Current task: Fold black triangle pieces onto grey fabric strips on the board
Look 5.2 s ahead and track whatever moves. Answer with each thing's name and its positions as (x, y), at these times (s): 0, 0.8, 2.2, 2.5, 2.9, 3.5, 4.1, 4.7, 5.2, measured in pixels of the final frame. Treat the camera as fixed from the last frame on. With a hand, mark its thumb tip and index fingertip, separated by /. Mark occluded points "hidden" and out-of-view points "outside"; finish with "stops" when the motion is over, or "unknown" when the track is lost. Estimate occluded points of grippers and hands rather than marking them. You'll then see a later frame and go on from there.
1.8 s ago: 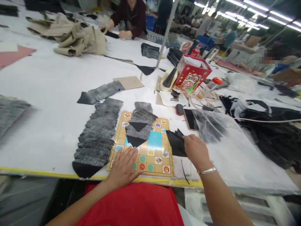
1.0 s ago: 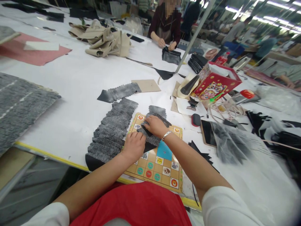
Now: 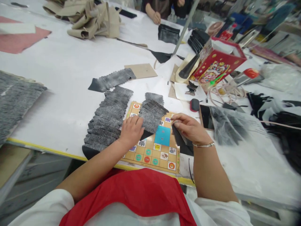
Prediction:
black fabric triangle with grey strip: (178, 132) (152, 156) (148, 153) (147, 155) (151, 155) (154, 158) (155, 157) (154, 156) (153, 158)
left hand: (142, 129)/(142, 124) (147, 167)/(148, 157) (146, 157)/(142, 141) (144, 157)/(145, 146) (147, 160)/(148, 146) (154, 169)/(154, 148) (154, 174)/(158, 155) (154, 175)/(160, 157) (148, 170)/(150, 147)
right hand: (174, 124)/(172, 120) (151, 149)/(153, 148) (150, 153)/(147, 146) (149, 152)/(146, 147) (159, 160)/(155, 154) (161, 163)/(158, 156) (165, 167)/(160, 159) (166, 168)/(161, 160) (165, 171)/(162, 162)

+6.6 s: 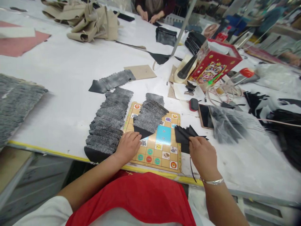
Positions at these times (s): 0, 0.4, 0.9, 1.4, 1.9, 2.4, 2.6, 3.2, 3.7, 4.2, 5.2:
black fabric triangle with grey strip: (144, 131) (142, 131) (162, 122) (148, 151) (145, 152) (144, 152) (143, 153) (142, 154) (142, 154) (142, 153) (146, 155)
left hand: (141, 142)/(142, 137) (138, 142)/(139, 142) (146, 140)/(145, 133) (136, 154)/(141, 149) (139, 160)/(142, 152) (139, 160)/(140, 152) (139, 160)/(140, 152) (140, 158)/(140, 146) (141, 158)/(139, 145) (140, 155)/(139, 142) (147, 165)/(145, 146)
right hand: (186, 143)/(185, 141) (145, 139)/(144, 140) (170, 127)/(168, 129) (151, 159)/(152, 160) (147, 151)/(150, 149) (145, 149)/(147, 146) (144, 149)/(144, 148) (145, 151)/(141, 145) (145, 152)/(142, 145) (145, 151)/(141, 145) (157, 161)/(152, 154)

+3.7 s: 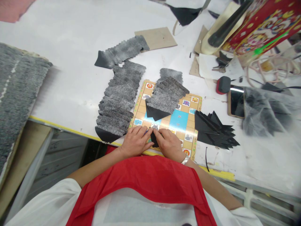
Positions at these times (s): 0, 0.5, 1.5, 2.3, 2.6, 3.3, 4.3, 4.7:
black fabric triangle with grey strip: (154, 139) (154, 138) (160, 141) (163, 142) (162, 141) (161, 140) (162, 145) (204, 123)
left hand: (153, 143)/(152, 129) (152, 140)/(152, 126) (159, 151)/(158, 131) (162, 157)/(166, 138) (160, 157)/(169, 141) (159, 152)/(172, 145) (160, 156)/(159, 132) (157, 133)/(155, 123)
right hand: (158, 137)/(154, 130) (157, 136)/(154, 130) (170, 147)/(165, 140) (174, 150)/(170, 143) (178, 151)/(173, 144) (178, 154)/(172, 147) (172, 144)/(171, 143) (208, 129)/(206, 123)

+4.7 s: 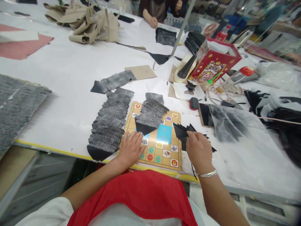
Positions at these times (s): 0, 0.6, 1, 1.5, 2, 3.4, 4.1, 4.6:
black fabric triangle with grey strip: (145, 128) (145, 125) (159, 119) (154, 123) (183, 127) (182, 140) (156, 151) (149, 154)
black fabric triangle with grey strip: hidden hidden (143, 122) (143, 120) (144, 121) (144, 130) (142, 134) (142, 134)
left hand: (145, 145)/(143, 136) (142, 135)/(143, 129) (148, 135)/(146, 127) (151, 135)/(149, 128) (155, 138)/(151, 126) (143, 131)/(141, 137) (147, 153)/(150, 147) (145, 166)/(149, 163)
right hand: (185, 138)/(183, 134) (152, 128)/(149, 128) (169, 120)/(167, 121) (161, 125)/(159, 126) (190, 131)/(187, 130) (195, 137)/(194, 143) (155, 151)/(156, 149) (151, 159)/(153, 142)

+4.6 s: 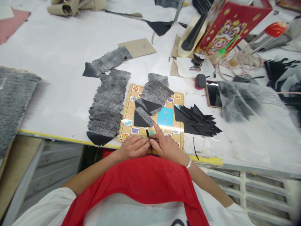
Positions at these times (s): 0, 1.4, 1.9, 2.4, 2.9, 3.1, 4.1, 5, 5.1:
black fabric triangle with grey strip: (149, 137) (143, 139) (141, 139) (142, 140) stops
left hand: (146, 149)/(149, 146) (138, 146)/(141, 140) (137, 143)/(137, 139) (137, 141)/(136, 135) (139, 142)/(138, 133) (139, 142)/(138, 133) (141, 143)/(139, 133) (144, 146)/(139, 128) (145, 148)/(143, 130)
right hand: (151, 141)/(152, 124) (143, 137)/(146, 136) (144, 137)/(140, 132) (144, 139)/(141, 135) (143, 140)/(141, 136) (143, 140)/(140, 136) (151, 140)/(146, 136) (152, 144)/(150, 140) (152, 143)/(150, 139)

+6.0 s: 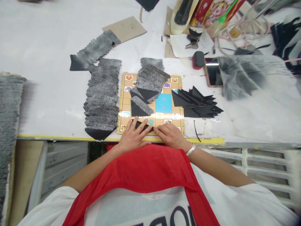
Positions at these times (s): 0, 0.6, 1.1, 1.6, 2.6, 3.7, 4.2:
black fabric triangle with grey strip: (142, 126) (142, 127) (138, 124) (139, 124) (170, 113) hidden hidden
left hand: (149, 142)/(151, 126) (150, 143)/(151, 126) (153, 143)/(151, 126) (152, 143)/(154, 128) (146, 136)/(144, 119) (142, 122)/(142, 122) (143, 116)/(144, 118)
right hand: (158, 134)/(155, 130) (159, 134)/(154, 129) (158, 136)/(155, 130) (160, 136)/(156, 131) (179, 114)/(181, 115) (157, 117)/(155, 116) (151, 120)/(150, 119)

